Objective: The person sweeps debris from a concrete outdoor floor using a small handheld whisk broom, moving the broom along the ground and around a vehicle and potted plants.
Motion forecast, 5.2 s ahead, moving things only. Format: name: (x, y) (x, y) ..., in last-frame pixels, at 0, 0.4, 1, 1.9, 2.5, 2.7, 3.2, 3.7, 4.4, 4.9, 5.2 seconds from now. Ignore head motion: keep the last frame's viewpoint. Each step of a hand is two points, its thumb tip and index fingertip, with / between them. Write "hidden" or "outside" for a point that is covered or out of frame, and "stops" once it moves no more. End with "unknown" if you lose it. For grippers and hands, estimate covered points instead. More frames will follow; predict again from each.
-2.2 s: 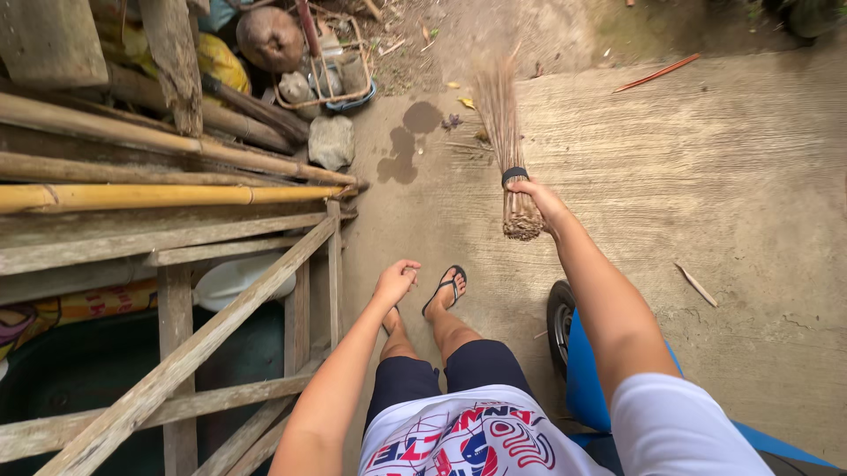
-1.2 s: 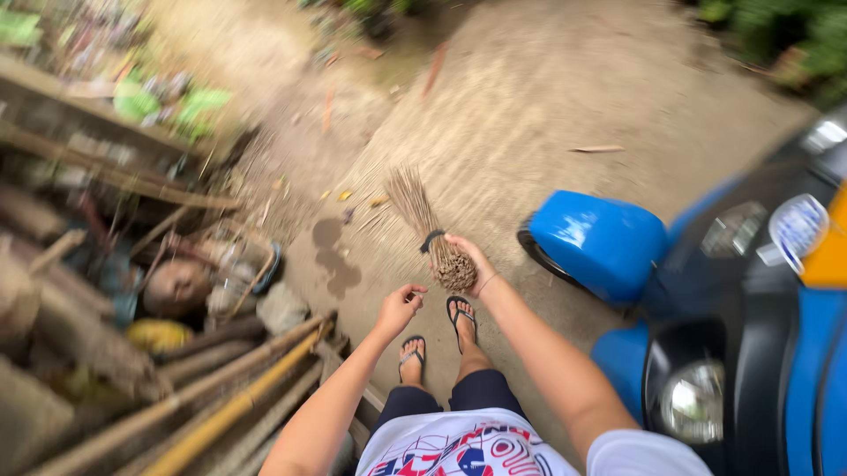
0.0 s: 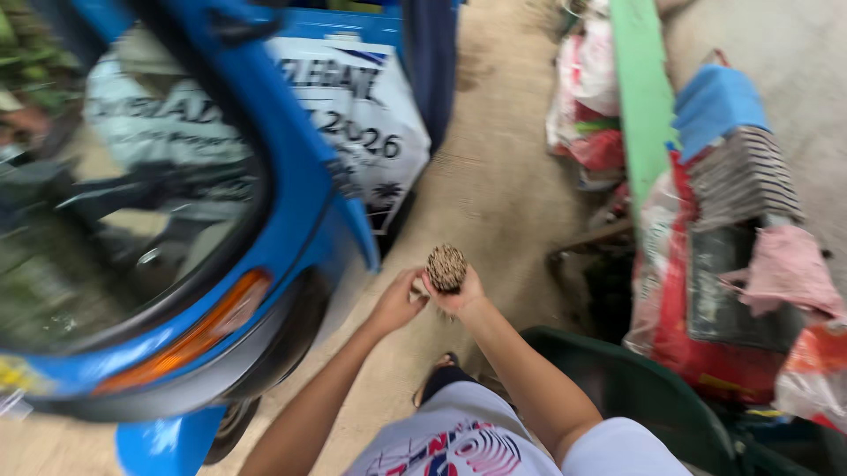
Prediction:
stick whisk broom with black band: (446, 268) (505, 193) (550, 104) outside outside outside outside outside outside outside outside
left hand: (424, 300)/(425, 270) (490, 208)/(495, 179) (533, 115)/(542, 89) outside outside outside outside outside outside outside outside
right hand: (453, 261)/(441, 256) (515, 185)/(499, 181) (559, 96)/(549, 89) outside outside outside outside outside outside outside outside

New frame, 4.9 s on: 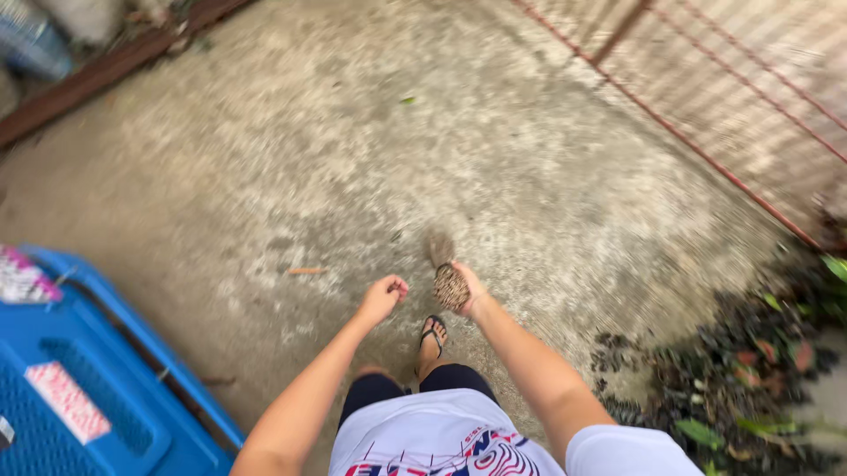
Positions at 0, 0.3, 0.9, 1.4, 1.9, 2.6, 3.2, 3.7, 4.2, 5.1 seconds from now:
stick whisk broom with black band: (446, 271) (440, 240) (299, 244) (252, 271) (239, 285) (238, 364) (235, 262) (240, 224) (239, 266) (261, 183)
narrow orange dry leaf: (306, 271) (306, 271) (306, 271) (306, 271) (179, 194) (194, 191) stops
curled reddish-brown dry leaf: (218, 382) (218, 382) (218, 382) (218, 382) (218, 382) (218, 382) (211, 322) (205, 270) (146, 202) (146, 202)
left hand: (396, 292)/(405, 288) (363, 282)/(370, 278) (263, 329)/(268, 323) (242, 331)/(246, 325) (245, 351)/(244, 342) (253, 345)/(241, 342) (248, 335)/(238, 326) (234, 333)/(225, 325) (230, 324)/(224, 314) (235, 299)/(232, 287)
right hand: (454, 262)/(438, 275) (429, 239)/(427, 250) (296, 252)/(294, 259) (255, 258)/(242, 264) (259, 306)/(271, 301) (255, 340)/(244, 349) (294, 254)/(262, 241) (258, 203)/(249, 199) (259, 234)/(241, 241) (272, 169)/(274, 164)

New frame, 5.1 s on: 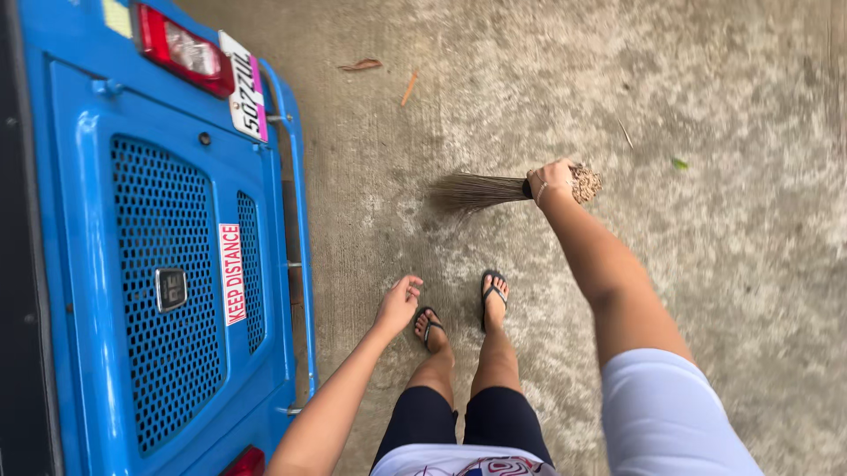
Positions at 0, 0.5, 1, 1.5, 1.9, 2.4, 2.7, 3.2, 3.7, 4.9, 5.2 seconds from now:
stick whisk broom with black band: (512, 189) (607, 262) (817, 360) (810, 229) (714, 109) (743, 141) outside outside outside outside outside
small green leaf: (679, 163) (679, 163) (679, 163) (679, 163) (588, 64) (540, 50) stops
left hand: (413, 297)/(417, 283) (472, 286)/(484, 277) (671, 272)/(665, 274) (701, 222)/(734, 215) (653, 178)/(667, 163) (701, 104)/(720, 90) (712, 22)/(735, 8) (692, 55)/(707, 51) outside outside outside
right hand: (537, 188)/(541, 181) (599, 312)/(619, 297) (804, 348)/(793, 349) (794, 221)/(774, 226) (708, 129)/(686, 132) (727, 118)/(712, 115) (748, 23)/(723, 30) outside/(846, 72) outside outside outside

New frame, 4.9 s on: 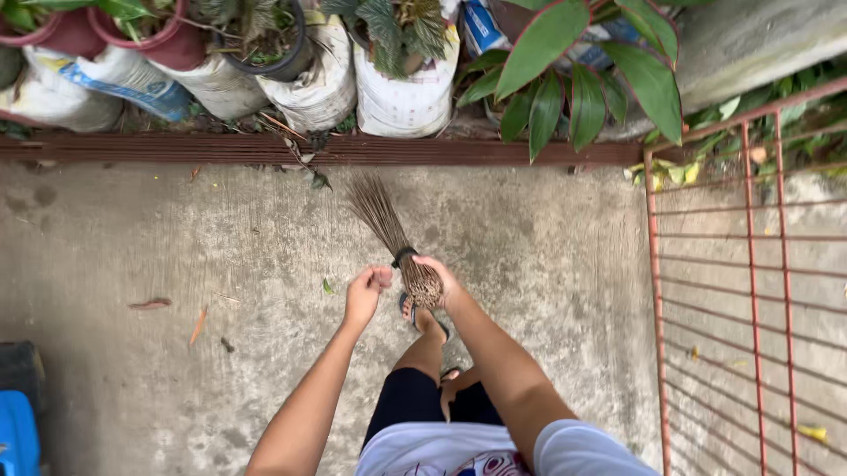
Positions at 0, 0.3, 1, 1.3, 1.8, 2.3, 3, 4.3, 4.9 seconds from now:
stick whisk broom with black band: (400, 246) (445, 210) (519, 159) (545, 107) (536, 95) (544, 142) (519, 188) (490, 193) (239, 209)
thin pinkish-tan dry leaf: hidden hidden hidden hidden hidden (477, 132) hidden (270, 255) (270, 255)
dark green crumpled leaf: (320, 180) (320, 180) (320, 180) (320, 180) (320, 180) (320, 180) (320, 180) (320, 180) (268, 178)
left hand: (376, 279)/(387, 272) (398, 248)/(410, 241) (422, 224)/(432, 216) (453, 195)/(463, 187) (488, 147)/(499, 135) (459, 180)/(469, 172) (449, 207)/(455, 199) (383, 262)/(389, 254) (231, 267)/(232, 255)
right hand: (417, 256)/(409, 262) (447, 243)/(457, 219) (536, 196)/(534, 158) (566, 128)/(551, 106) (526, 98)/(527, 99) (566, 176)/(559, 153) (553, 219)/(548, 194) (486, 191)/(485, 199) (241, 230)/(251, 222)

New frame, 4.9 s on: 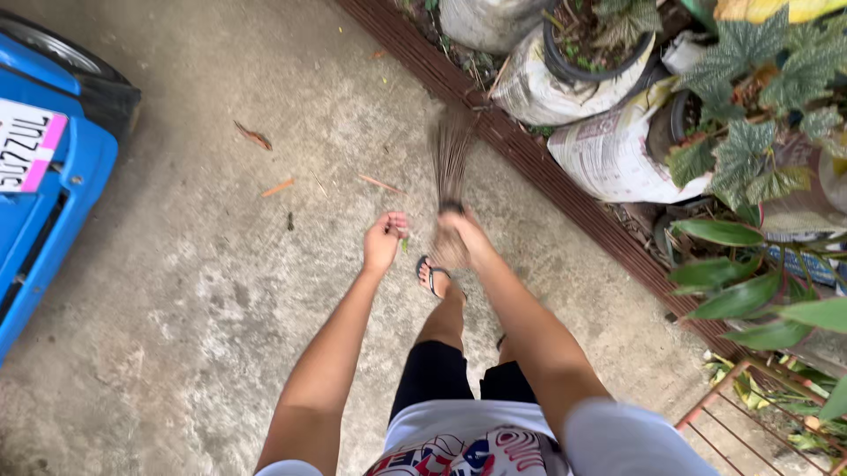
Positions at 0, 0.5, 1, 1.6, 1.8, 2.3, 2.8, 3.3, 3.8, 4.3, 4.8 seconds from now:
stick whisk broom with black band: (450, 193) (457, 149) (434, 139) (425, 108) (425, 100) (366, 193) (347, 179) (382, 183) (317, 199) (273, 235) (234, 217)
narrow orange dry leaf: (278, 188) (278, 188) (278, 188) (278, 188) (278, 188) (278, 188) (278, 188) (278, 188) (278, 188) (278, 188) (218, 180)
thin pinkish-tan dry leaf: (379, 182) (379, 182) (379, 182) (379, 182) (379, 182) (379, 182) (379, 182) (379, 182) (255, 36) outside outside
dark green crumpled leaf: (451, 135) (415, 109) (384, 79) (397, 87) (401, 89) (386, 55) stops
left hand: (395, 226)/(405, 217) (398, 206)/(409, 201) (371, 197)/(380, 189) (379, 176)/(388, 167) (372, 188)/(378, 179) (357, 231)/(357, 218) (355, 277)/(352, 264) (355, 275)/(352, 262) (346, 283)/(342, 270) (281, 309)/(278, 296) (227, 281)/(225, 265)
right hand: (442, 217)/(445, 207) (450, 136)/(438, 139) (432, 164)/(447, 147) (440, 141)/(445, 125) (415, 106)/(410, 113) (396, 206)/(401, 217) (348, 163)/(360, 174) (381, 162)/(396, 169) (349, 204)/(363, 189) (271, 217)/(279, 229) (250, 213)/(266, 212)

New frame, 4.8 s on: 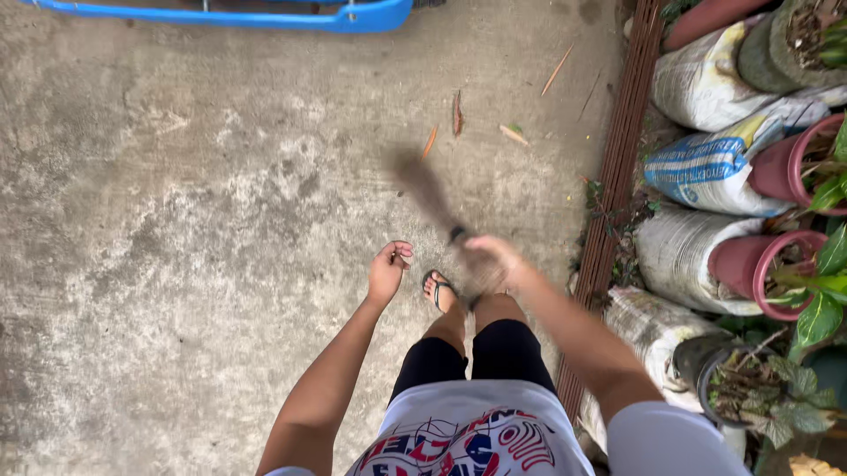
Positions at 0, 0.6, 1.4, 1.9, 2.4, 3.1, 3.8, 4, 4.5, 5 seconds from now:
stick whisk broom with black band: (450, 225) (511, 106) (606, 7) outside outside outside (603, 115) (597, 177) (618, 35) (602, 168)
narrow orange dry leaf: (430, 141) (524, 3) outside stops
curled reddish-brown dry leaf: (457, 112) (457, 112) (457, 112) (457, 112) (457, 112) outside outside stops
pale beige dry leaf: (513, 135) hidden hidden outside outside stops
left hand: (397, 257)/(408, 247) (391, 187)/(400, 180) (448, 75)/(460, 67) (481, 4)/(493, 1) outside outside (592, 18)/(600, 27) (595, 38)/(604, 47) outside/(597, 5) (601, 27)/(608, 36)
right hand: (469, 245)/(468, 245) (517, 133)/(511, 146) (613, 14)/(609, 31) outside outside outside (586, 103)/(574, 106) (615, 174)/(609, 170) (613, 26)/(595, 48) (602, 153)/(584, 160)

